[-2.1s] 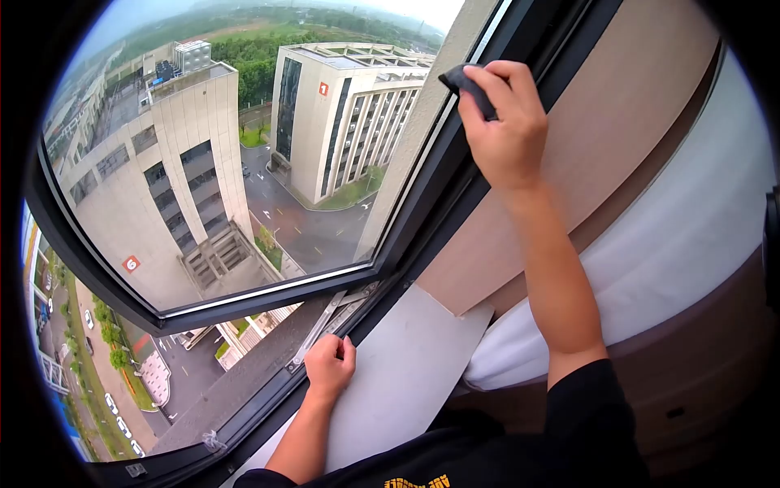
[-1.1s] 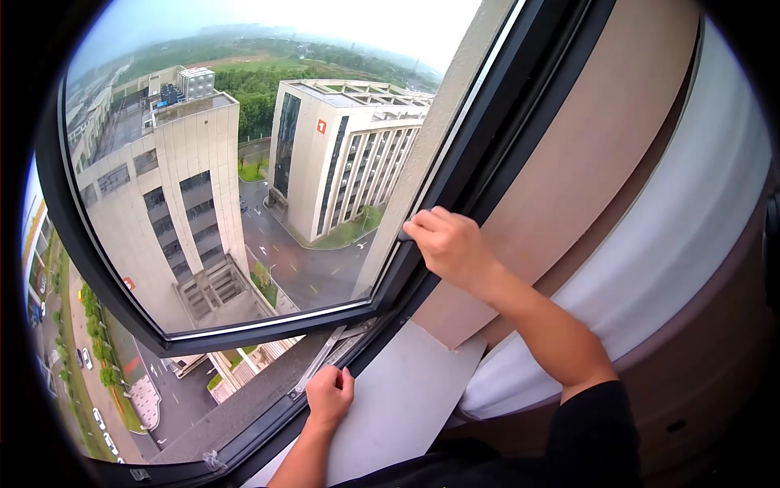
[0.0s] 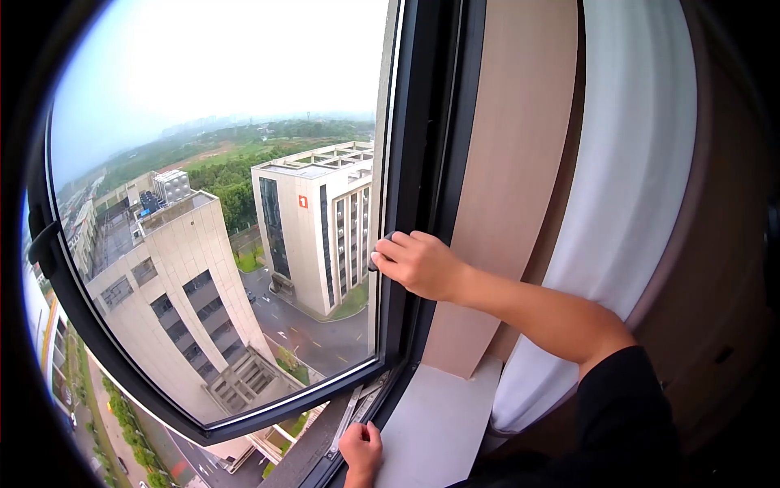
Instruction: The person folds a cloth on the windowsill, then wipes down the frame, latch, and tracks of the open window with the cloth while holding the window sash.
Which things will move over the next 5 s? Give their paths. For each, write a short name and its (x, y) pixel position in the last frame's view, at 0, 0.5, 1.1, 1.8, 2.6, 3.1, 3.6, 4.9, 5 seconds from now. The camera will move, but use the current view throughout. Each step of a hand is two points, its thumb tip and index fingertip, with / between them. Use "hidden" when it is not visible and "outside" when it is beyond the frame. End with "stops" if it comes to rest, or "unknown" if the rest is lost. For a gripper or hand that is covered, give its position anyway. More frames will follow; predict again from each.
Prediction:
dark gray cloth with a loop: (380, 253) (384, 247) (387, 217) (416, 399) (402, 369) (384, 397) (367, 426) (383, 396) (398, 379)
left hand: (372, 424)/(368, 437) (372, 423)/(368, 435) (372, 424)/(368, 435) (371, 420)/(367, 433) (366, 420)/(364, 434) (363, 419)/(362, 433) stops
right hand: (393, 252)/(385, 248) (400, 253)/(400, 249) (387, 244)/(380, 236) (419, 407)/(417, 393) (400, 373)/(398, 366) (385, 398)/(382, 389) (371, 430)/(362, 420) (387, 402)/(384, 391) (397, 386)/(395, 376)

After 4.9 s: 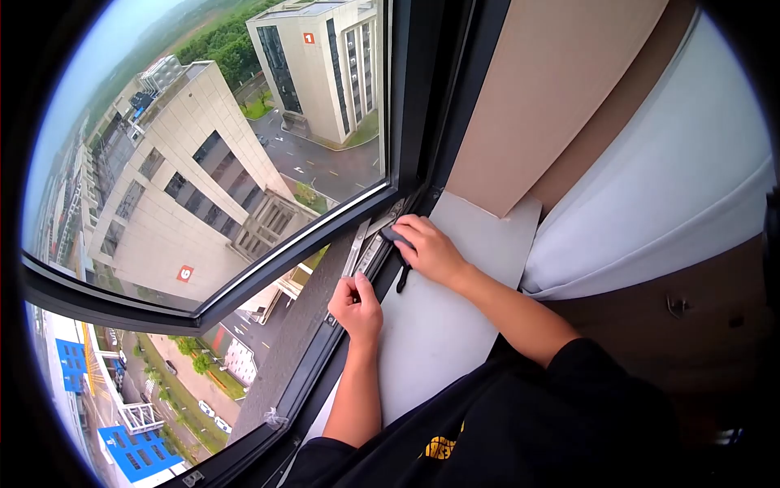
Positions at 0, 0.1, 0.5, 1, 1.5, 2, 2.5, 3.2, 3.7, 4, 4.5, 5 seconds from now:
dark gray cloth with a loop: (395, 237) (416, 212) (385, 277) (388, 268) (392, 263) (380, 277) (395, 254) (388, 264) (396, 242) (393, 243) (393, 250) (382, 266)
left hand: (359, 272)/(363, 292) (360, 272)/(363, 291) (365, 272)/(366, 291) (382, 273)/(376, 287) (375, 283)/(370, 295) (368, 284)/(362, 284) (344, 286)/(335, 290) (347, 284)/(334, 283) (366, 285)/(338, 275) stops
right hand: (400, 245)/(396, 230) (413, 223)/(411, 208) (389, 277)/(380, 264) (392, 269)/(384, 256) (397, 262)/(390, 247) (389, 275)/(381, 262) (394, 256)/(393, 241) (382, 264)/(385, 256) (387, 242)/(391, 234) (384, 240)/(390, 235) (385, 247)/(390, 240) (375, 263)/(380, 255)

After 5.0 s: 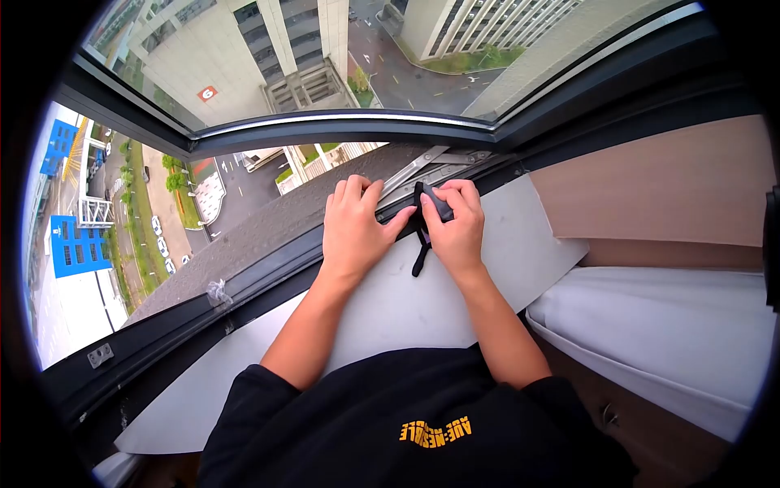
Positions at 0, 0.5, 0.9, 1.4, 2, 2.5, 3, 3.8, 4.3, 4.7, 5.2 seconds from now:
dark gray cloth with a loop: (435, 204) (431, 208) (497, 181) (485, 202) (475, 208) (452, 220) (431, 230) (429, 214) (425, 230) (421, 227) (423, 233)
left hand: (405, 212)/(382, 186) (403, 206)/(383, 187) (392, 200)/(382, 189) (388, 199)/(381, 189) (387, 201)/(376, 197) (388, 201)/(377, 196) (397, 199)/(381, 197) (351, 376)/(342, 378) unknown
right hand: (431, 195)/(440, 191) (428, 203)/(439, 195) (487, 174)/(496, 177) (479, 198)/(488, 194) (473, 206)/(479, 191) (445, 220)/(451, 202) (427, 228)/(428, 213) (426, 216)/(428, 201) (419, 233)/(424, 221) (412, 229)/(421, 222) (412, 230)/(422, 225)

